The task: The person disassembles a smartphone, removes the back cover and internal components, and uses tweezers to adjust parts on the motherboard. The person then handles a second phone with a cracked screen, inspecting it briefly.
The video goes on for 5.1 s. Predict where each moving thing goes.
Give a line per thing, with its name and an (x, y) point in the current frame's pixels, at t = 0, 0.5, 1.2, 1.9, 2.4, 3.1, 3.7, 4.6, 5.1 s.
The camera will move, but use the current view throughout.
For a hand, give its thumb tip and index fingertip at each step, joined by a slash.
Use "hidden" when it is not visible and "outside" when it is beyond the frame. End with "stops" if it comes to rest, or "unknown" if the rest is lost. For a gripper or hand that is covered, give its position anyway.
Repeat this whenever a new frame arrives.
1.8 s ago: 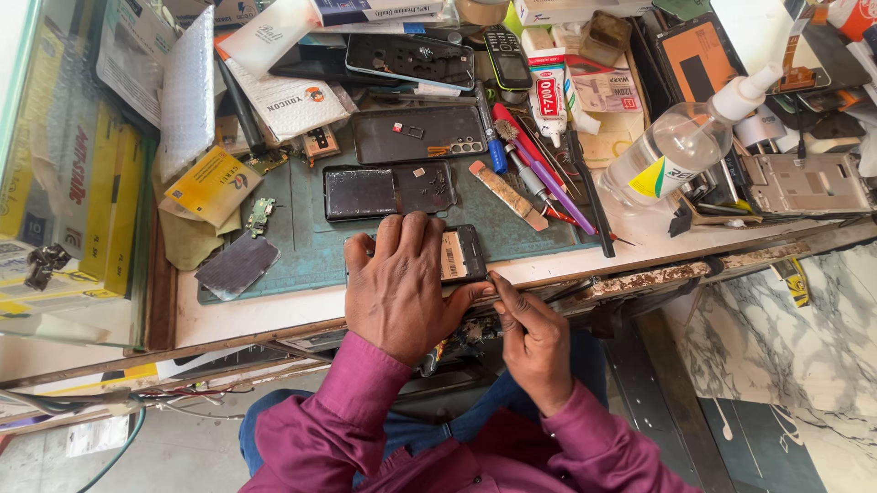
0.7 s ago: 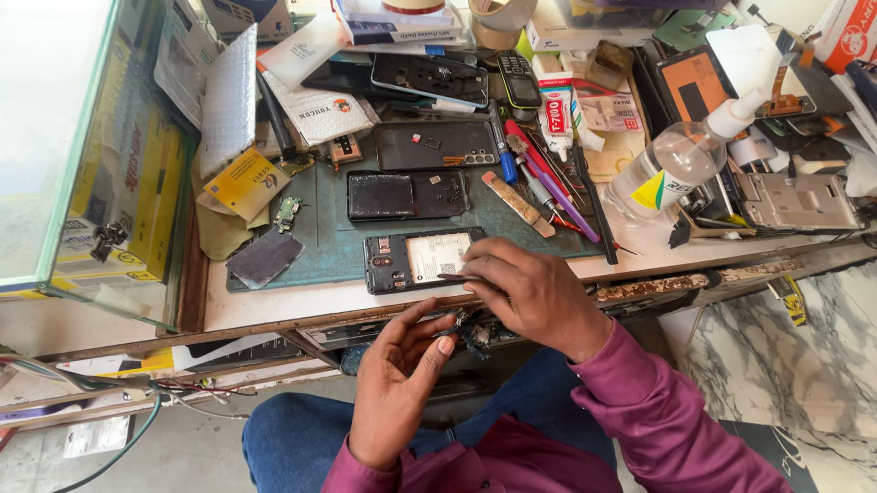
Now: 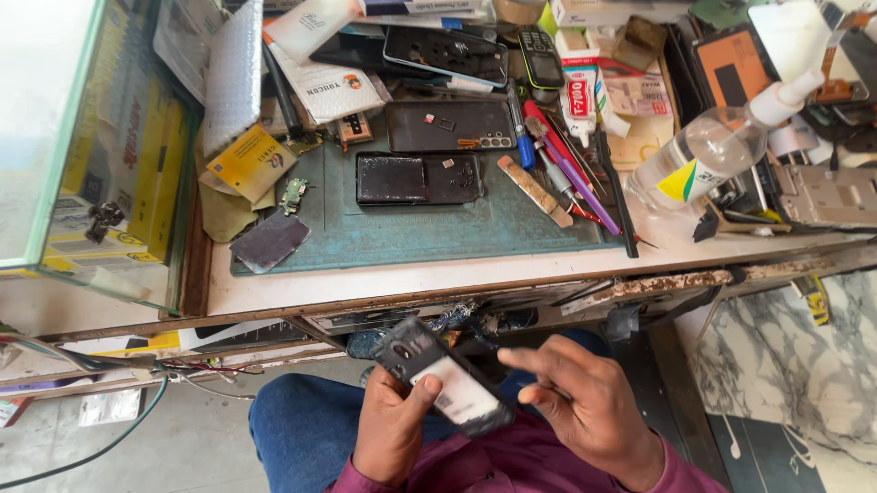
opened black smartphone with white label: (441, 379) (438, 417) (428, 400) (425, 414) (422, 421) (426, 409) (433, 415) (410, 404) (417, 403)
black plastic motherboard cover: (408, 349) (421, 377) hidden hidden hidden hidden hidden hidden hidden
flat tan pry tool: (534, 190) (534, 190) (534, 190) (534, 190) (534, 190) (534, 190) (534, 190) (527, 186) (564, 230)
left hand: (437, 373)/(438, 355) (443, 401)/(432, 361) (465, 420)/(430, 396) (466, 435)/(420, 406) (463, 430)/(418, 410) (464, 412)/(421, 403) (468, 431)/(425, 407) (448, 400)/(414, 375) (455, 398)/(423, 377)
right hand: (516, 393)/(505, 347) (468, 396)/(454, 368) (477, 411)/(466, 387) (475, 442)/(458, 402) (482, 445)/(457, 407) (487, 419)/(475, 395) (486, 425)/(473, 414) (547, 172)/(556, 166) (552, 239)/(566, 217)

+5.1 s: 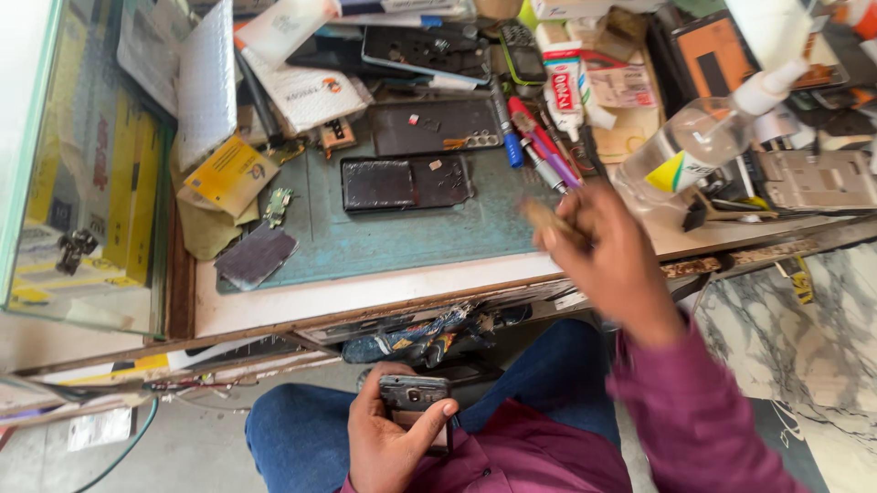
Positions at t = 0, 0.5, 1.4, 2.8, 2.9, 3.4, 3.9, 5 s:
opened black smartphone with white label: (417, 408) (440, 415) (452, 442) (474, 455) (474, 454) (478, 450) (477, 444) (462, 456)
flat tan pry tool: (555, 226) (497, 410) hidden hidden hidden hidden hidden (512, 456)
left hand: (455, 401)/(421, 382) (477, 423)/(435, 403) (483, 452)/(442, 428) (500, 471)/(464, 444) (498, 471)/(463, 442) (499, 466)/(467, 429) (499, 464)/(465, 431) (463, 480)/(484, 458)
right hand: (544, 236)/(556, 213) (497, 411)/(492, 396) (496, 452)/(504, 438) (508, 458)/(498, 435) (507, 459)/(503, 440) (497, 450)/(496, 434) (500, 444)/(495, 418) (491, 464)/(482, 444)

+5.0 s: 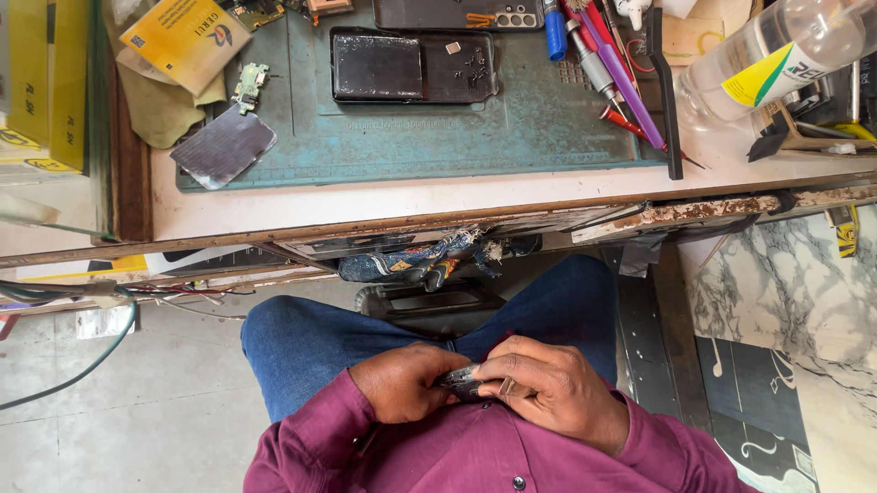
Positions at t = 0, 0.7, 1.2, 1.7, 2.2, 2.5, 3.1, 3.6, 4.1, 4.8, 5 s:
opened black smartphone with white label: (455, 382) (438, 370) (427, 360) (427, 359) (422, 353) (435, 350) (451, 348) (457, 345) stops
black plastic motherboard cover: (463, 379) (477, 381) (489, 372) (492, 361) (499, 352) (508, 339) (523, 334) stops
flat tan pry tool: (507, 388) (544, 370) (560, 364) (568, 353) (579, 348) (597, 336) (615, 331) (623, 336) stops
left hand: (454, 403)/(477, 384) (444, 376)/(461, 350) (444, 364)/(456, 331) (445, 363)/(457, 335) (428, 348)/(449, 306) (422, 331)/(447, 291) (427, 329)/(453, 289) stops
right hand: (485, 393)/(478, 374) (500, 388)/(497, 368) (513, 379)/(516, 362) (522, 365)/(525, 352) (532, 354)/(533, 341) (547, 342)/(550, 328) (563, 340)/(567, 323) (567, 344)/(571, 329) stops

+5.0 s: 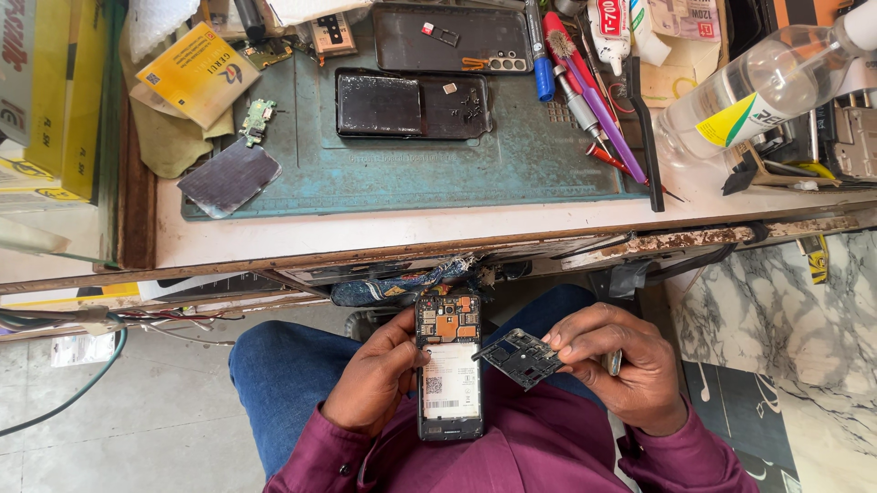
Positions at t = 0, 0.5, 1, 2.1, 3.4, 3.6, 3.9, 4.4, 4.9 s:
black plastic motherboard cover: (522, 357) (523, 358) (528, 354) (530, 353) (531, 345) (532, 344) (535, 342) (542, 295) (535, 170)
flat tan pry tool: (614, 363) (615, 364) (621, 362) (624, 361) (625, 356) (628, 356) (633, 356) (641, 328) (590, 223)
right hand: (559, 370)/(567, 356) (560, 371)/(568, 357) (567, 366)/(575, 357) (567, 367)/(575, 355) (569, 357)/(578, 348) (569, 356)/(580, 349) (575, 352)/(583, 346) (579, 312)/(589, 308) (551, 208)/(559, 196)

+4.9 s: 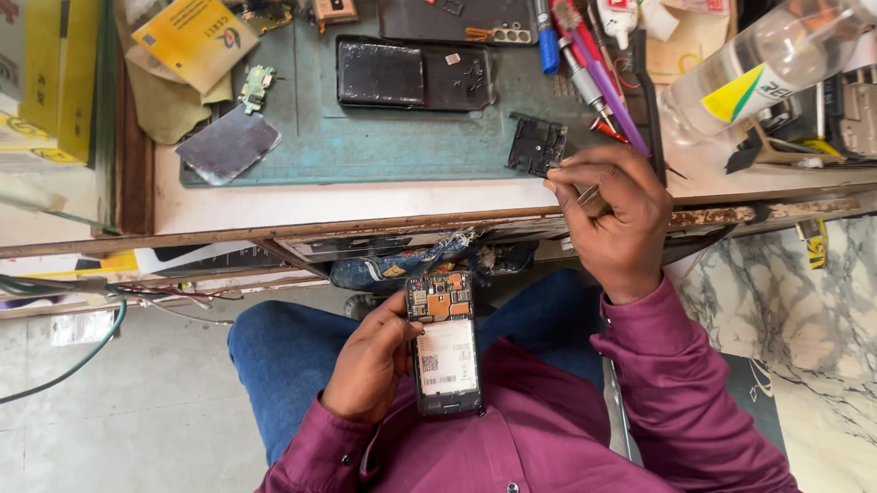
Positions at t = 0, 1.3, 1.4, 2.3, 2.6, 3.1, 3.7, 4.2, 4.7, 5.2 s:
opened black smartphone with white label: (444, 344) (437, 347) (430, 348) (459, 338) (460, 336) (459, 338) (451, 332) (439, 315) (432, 314) (445, 348)
black plastic motherboard cover: (537, 145) (404, 57) (384, 54) (376, 62) stops
flat tan pry tool: (592, 200) (486, 12) (462, 5) (491, 326) (480, 326) (481, 334) (487, 369) (526, 336) (524, 339) (553, 302)
left hand: (413, 331)/(437, 290) (409, 325)/(432, 287) (400, 329)/(423, 295) (442, 338)/(460, 290) (452, 339)/(460, 288) (447, 339)/(455, 285) (431, 327)/(441, 286) (411, 307)/(421, 275) (405, 308)/(411, 276) (315, 300)/(411, 311)
right hand: (553, 184)/(561, 172) (431, 26)/(431, 14) (410, 24)/(412, 20) (462, 333)/(472, 314) (468, 330)/(463, 305) (460, 333)/(465, 312) (466, 355)/(442, 323) (482, 334)/(485, 302) (482, 342)/(471, 296) (514, 308)/(514, 301)

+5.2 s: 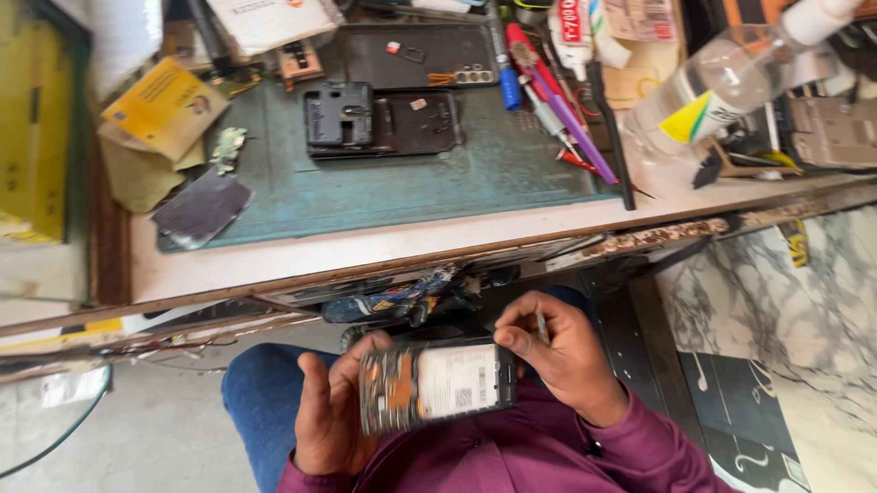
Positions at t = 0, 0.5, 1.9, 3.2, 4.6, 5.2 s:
opened black smartphone with white label: (437, 383) (446, 420) (425, 392) (410, 385) (438, 388) (432, 392)
flat tan pry tool: (541, 327) (506, 321) (478, 385) hidden hidden hidden
left hand: (302, 347)/(400, 349) (459, 398)/(483, 359) (454, 406)/(447, 382) (421, 396)/(410, 372) (461, 395)/(446, 386) (456, 392)/(430, 388)
right hand: (503, 336)/(502, 329) (480, 337)/(474, 318) (481, 400)/(470, 378) (446, 392)/(442, 365) (476, 379)/(466, 357) (486, 396)/(473, 373)

